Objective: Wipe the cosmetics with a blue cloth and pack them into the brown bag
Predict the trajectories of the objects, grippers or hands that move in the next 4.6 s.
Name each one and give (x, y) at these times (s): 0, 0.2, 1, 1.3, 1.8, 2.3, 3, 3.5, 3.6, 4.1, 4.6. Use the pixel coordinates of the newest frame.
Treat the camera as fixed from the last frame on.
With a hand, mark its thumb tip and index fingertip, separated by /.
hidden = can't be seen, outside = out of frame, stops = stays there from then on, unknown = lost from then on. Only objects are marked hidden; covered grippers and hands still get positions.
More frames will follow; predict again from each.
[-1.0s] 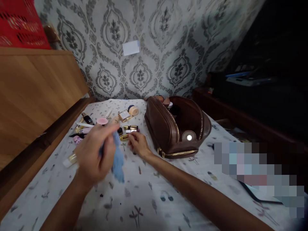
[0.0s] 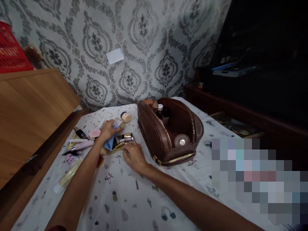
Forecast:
blue cloth: (110, 142) (107, 141) (122, 161) (120, 164) (122, 162) (119, 159) (120, 154) (103, 158) (89, 154) (77, 154) (67, 163)
glittery square compact: (117, 123) (114, 122) (124, 150) (124, 149) (126, 147) (125, 150) stops
left hand: (120, 129)/(114, 122) (116, 126)/(110, 120) (126, 152)/(122, 142) (125, 159)/(119, 145) (123, 163)/(123, 157) (114, 153)/(117, 145) (123, 156)/(124, 149) (99, 157)/(104, 155) (87, 150)/(91, 148) (81, 145)/(82, 142) (68, 155)/(72, 151)
right hand: (124, 151)/(120, 149) (124, 152)/(119, 144) (126, 141)/(125, 141) (128, 141)/(127, 140) (132, 147)/(129, 138) (123, 150)/(123, 143) (126, 152)/(123, 144) (122, 151)/(122, 144) stops

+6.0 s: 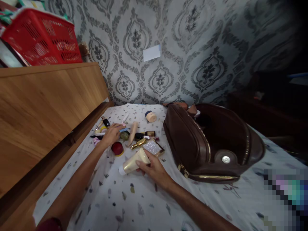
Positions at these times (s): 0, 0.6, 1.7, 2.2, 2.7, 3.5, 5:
blue cloth: (122, 131) (109, 122) (138, 150) (120, 156) (128, 149) (142, 137) (148, 146)
cream tube with white cap: (135, 162) (134, 162) (139, 160) (131, 154) (137, 146) (147, 149) (152, 148)
left hand: (120, 132)/(126, 128) (111, 120)/(108, 118) (139, 156)/(142, 147) (125, 155)/(123, 147) unknown
right hand: (134, 160)/(136, 156) (135, 160)/(137, 159) (139, 159)/(138, 160) (152, 153)/(143, 152) (154, 159)/(147, 146) (158, 147)/(155, 143) (156, 145)/(157, 149)

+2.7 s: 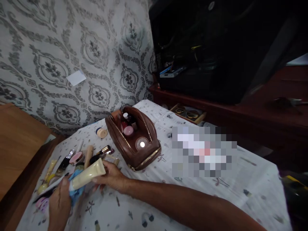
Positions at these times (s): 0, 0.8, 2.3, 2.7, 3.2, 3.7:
blue cloth: (77, 188) (84, 166) (92, 170) (90, 176) (76, 180) (87, 185)
cream tube with white cap: (88, 175) (97, 172) (99, 170) (96, 163) (93, 178) (96, 165)
right hand: (89, 184)/(93, 171) (94, 168)/(101, 161) (96, 166)/(105, 166) (94, 167)/(97, 161) (89, 177)/(91, 165) (91, 172)/(95, 162)

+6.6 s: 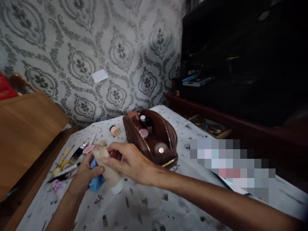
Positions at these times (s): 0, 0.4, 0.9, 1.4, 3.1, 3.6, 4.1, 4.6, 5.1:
blue cloth: hidden (126, 125) (140, 123) (139, 125) (137, 124) (135, 125) (121, 152) (75, 178) (79, 153)
cream tube with white cap: (108, 169) (149, 102) (137, 101) (130, 111) (131, 117) (134, 117) stops
right hand: (101, 162)/(106, 162) (155, 92)/(151, 90) (146, 94)/(141, 86) (137, 106)/(132, 100) (134, 116)/(135, 120) (140, 118)/(138, 120) (139, 114)/(135, 115) (110, 178)/(104, 179) (119, 169)/(108, 163)

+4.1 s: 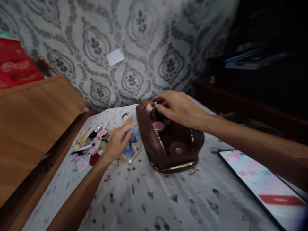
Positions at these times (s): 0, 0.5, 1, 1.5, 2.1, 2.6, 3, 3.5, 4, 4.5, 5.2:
blue cloth: (130, 144) (88, 158) (92, 136) (91, 149) (101, 167) (113, 167) (105, 173) (104, 169) (106, 162) (113, 170) (116, 173)
black bottle with silver cap: (94, 133) (94, 133) (94, 133) (95, 131) (112, 169) (121, 160) (114, 162) (116, 162) (116, 164) (118, 167) (122, 164)
left hand: (130, 129)/(135, 127) (84, 145)/(88, 145) (92, 139)/(92, 134) (95, 141)/(95, 134) (104, 154)/(108, 153) (119, 172)/(119, 162) (101, 157)/(109, 163) (105, 160)/(108, 165) (109, 165)/(109, 157) (119, 174)/(118, 156) (112, 168)/(115, 165)
right hand: (155, 105)/(150, 105) (117, 167)/(111, 166) (127, 158)/(117, 150) (116, 157)/(114, 151) (113, 157)/(121, 162) (121, 153)/(128, 157) (118, 158)/(122, 155) (118, 156)/(127, 160) (118, 156)/(128, 161) (112, 166)/(118, 162) (116, 165)/(123, 154)

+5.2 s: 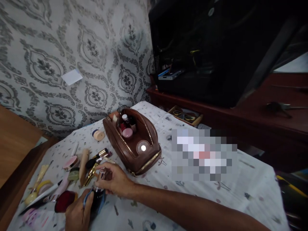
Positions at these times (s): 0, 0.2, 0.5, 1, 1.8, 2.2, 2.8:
blue cloth: (95, 200) (91, 196) (105, 208) (147, 211) (132, 166) stops
black bottle with silver cap: (100, 186) (100, 182) (107, 187) (148, 181) (117, 132) (115, 127) (119, 126)
left hand: (89, 197)/(93, 192) (99, 195)/(93, 181) (106, 202)/(101, 180) (138, 204)/(137, 174) (125, 164)/(129, 145) stops
right hand: (89, 189)/(98, 174) (86, 181)/(101, 172) (103, 188)/(107, 175) (156, 187)/(149, 176) (122, 137)/(119, 135) (116, 131)/(116, 129) (121, 133)/(119, 128)

